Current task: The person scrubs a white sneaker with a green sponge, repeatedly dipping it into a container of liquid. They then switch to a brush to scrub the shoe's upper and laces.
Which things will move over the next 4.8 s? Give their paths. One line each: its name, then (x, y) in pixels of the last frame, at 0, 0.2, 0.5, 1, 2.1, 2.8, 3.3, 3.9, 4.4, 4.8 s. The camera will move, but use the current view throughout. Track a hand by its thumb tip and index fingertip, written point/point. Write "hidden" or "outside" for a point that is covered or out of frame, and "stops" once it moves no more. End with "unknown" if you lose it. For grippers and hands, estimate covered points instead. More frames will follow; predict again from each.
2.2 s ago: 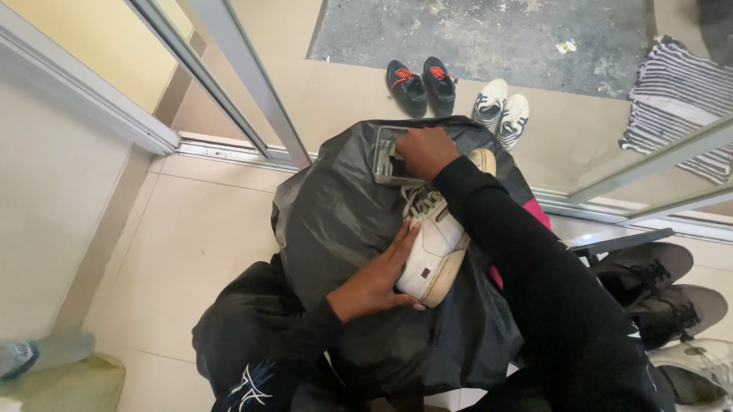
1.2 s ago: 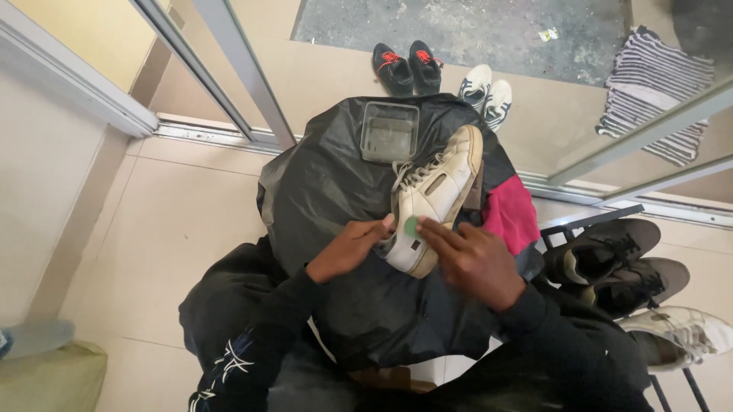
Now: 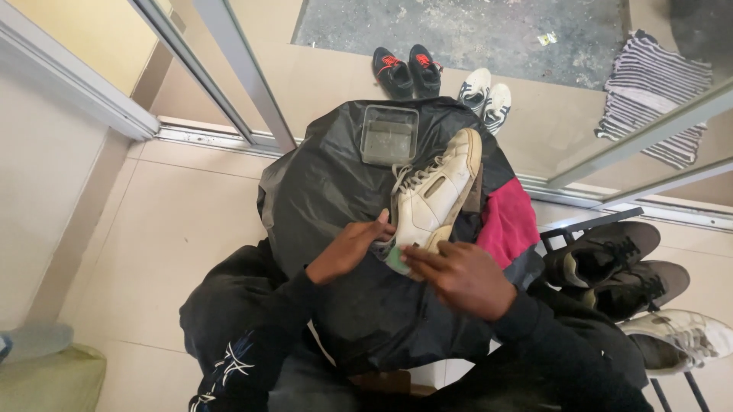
green scrub brush: (409, 261) (413, 252) (415, 238) (407, 282) (425, 265) (440, 234) (418, 270) (443, 219) (414, 272) (420, 262)
left hand: (385, 213)/(400, 231) (385, 213)/(400, 232) (388, 214)/(403, 232) (388, 221)/(402, 230) (399, 228)/(405, 243) (403, 230)/(406, 240) (403, 230)/(407, 237) (401, 232)/(410, 240) stops
right hand: (434, 274)/(410, 262) (438, 271)/(414, 259) (436, 255)/(414, 242) (426, 290)/(411, 283) (446, 281)/(430, 269) (460, 253)/(439, 239) (435, 274)/(418, 271) (460, 242)/(443, 228) (431, 281)/(414, 275) (442, 271)/(425, 264)

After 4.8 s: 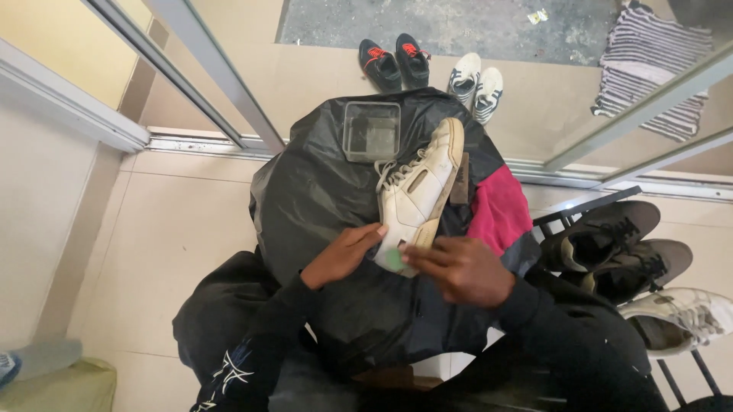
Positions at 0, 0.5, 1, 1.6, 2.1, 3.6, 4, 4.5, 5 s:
green scrub brush: (407, 260) (417, 247) (407, 273) (414, 259) (405, 274) (422, 265) (418, 263) (427, 253) (441, 241)
left hand: (383, 229)/(399, 239) (385, 232)/(395, 244) (386, 229)/(397, 245) (384, 228)/(394, 244) (388, 229)/(398, 242) (387, 228)/(398, 242) (386, 228)/(399, 239) (387, 231)/(398, 235) (401, 269)/(416, 237)
right hand: (429, 268)/(412, 262) (433, 260)/(422, 255) (422, 280)/(410, 276) (435, 267)/(419, 264) (427, 286)/(407, 277) (411, 278)/(406, 275) (406, 278)/(408, 275) (416, 268)/(417, 265) (440, 246)/(432, 245)

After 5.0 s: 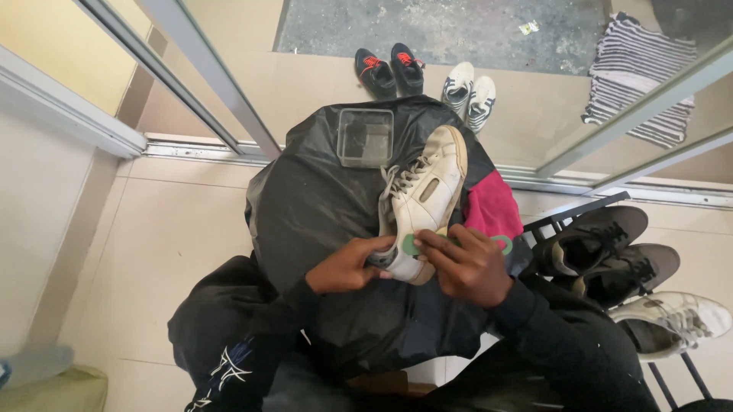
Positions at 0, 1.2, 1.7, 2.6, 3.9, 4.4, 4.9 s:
white sneaker with tan sole: (423, 203) (413, 252) (410, 250) (364, 253) (372, 224) (385, 218) (365, 226)
green scrub brush: (431, 245) (510, 196) (484, 205) (480, 204) (485, 217) (495, 204) (468, 224)
left hand: (393, 273)/(408, 241) (379, 313)/(407, 276) (415, 272)/(422, 244) (390, 250)/(406, 220) (438, 240)/(422, 243) (431, 208)/(413, 211) (429, 220)/(418, 235)
right hand: (430, 250)/(422, 248) (504, 200)/(516, 193) (475, 214)/(480, 205) (471, 212)/(477, 198) (477, 227)/(487, 206) (487, 216)/(497, 195) (464, 235)/(469, 214)

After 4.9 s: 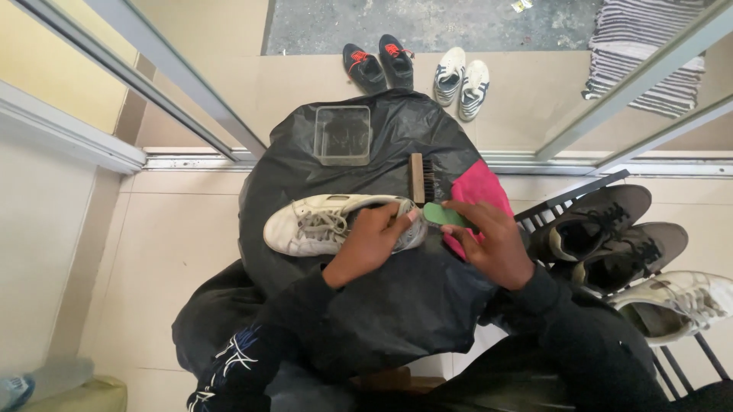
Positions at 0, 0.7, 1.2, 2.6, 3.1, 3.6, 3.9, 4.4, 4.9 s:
green scrub brush: (446, 216) (434, 218) (432, 224) (440, 181) (370, 132) (346, 118) (429, 170) (440, 240) (439, 240)
left hand: (408, 214)/(400, 230) (405, 212)/(403, 225) (399, 214)/(400, 229) (415, 253)/(426, 222) (404, 255)/(415, 226) (403, 255)/(405, 232) stops
right hand: (443, 228)/(445, 206) (439, 223)/(437, 214) (435, 228)/(432, 221) (449, 196)/(444, 174) (392, 145)/(377, 137) (368, 130)/(355, 120) (429, 184)/(420, 158) (437, 251)/(431, 229) (435, 249)/(430, 227)

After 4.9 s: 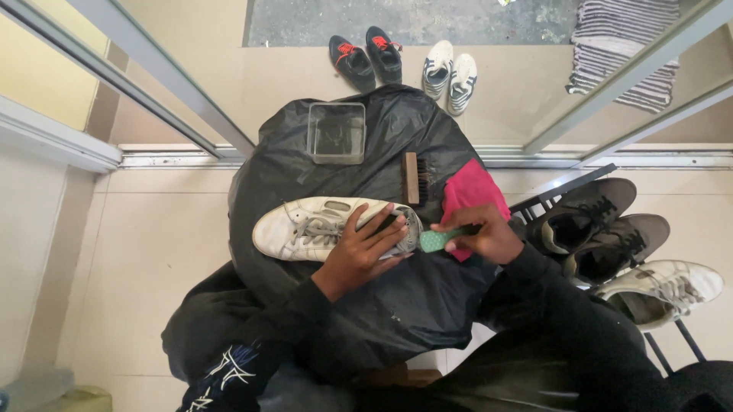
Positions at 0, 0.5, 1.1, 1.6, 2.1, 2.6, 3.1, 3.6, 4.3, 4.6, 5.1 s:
green scrub brush: (442, 239) (432, 239) (423, 252) (421, 258) (423, 253) (424, 237) (427, 216) (427, 235) (427, 237) (425, 241) (421, 253)
right hand: (438, 248)/(433, 226) (434, 260)/(435, 233) (421, 273)/(425, 247) (419, 276)/(422, 250) (420, 273)/(425, 247) (419, 255)/(426, 229) (425, 232)/(429, 208) (421, 252)/(429, 227) (424, 252)/(430, 225) (422, 258)/(429, 231) (420, 272)/(424, 244)

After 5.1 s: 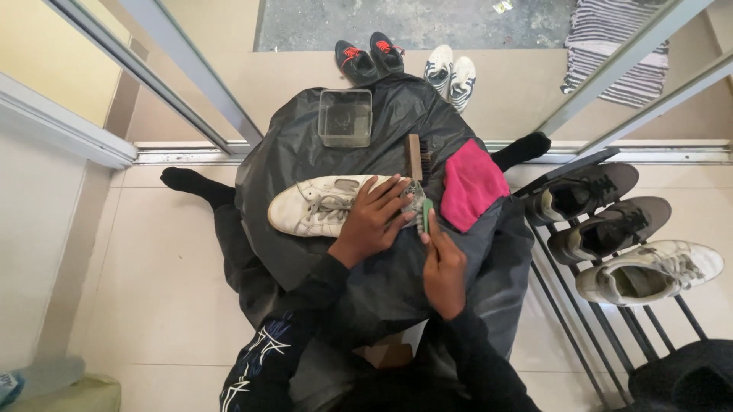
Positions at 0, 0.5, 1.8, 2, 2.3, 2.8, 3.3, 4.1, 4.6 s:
green scrub brush: (426, 217) (428, 215) (429, 188) (431, 196) stops
left hand: (415, 215)/(414, 197) (416, 215)/(417, 186) (412, 209)/(416, 185) (413, 208)/(415, 182) (414, 209)/(405, 193) (415, 207)/(413, 186) stops
right hand: (425, 235)/(429, 209) (427, 231)/(431, 206) (429, 198)/(431, 176) (431, 211)/(435, 188) (433, 207)/(435, 184) (432, 213)/(435, 189) (436, 212)/(438, 188) stops

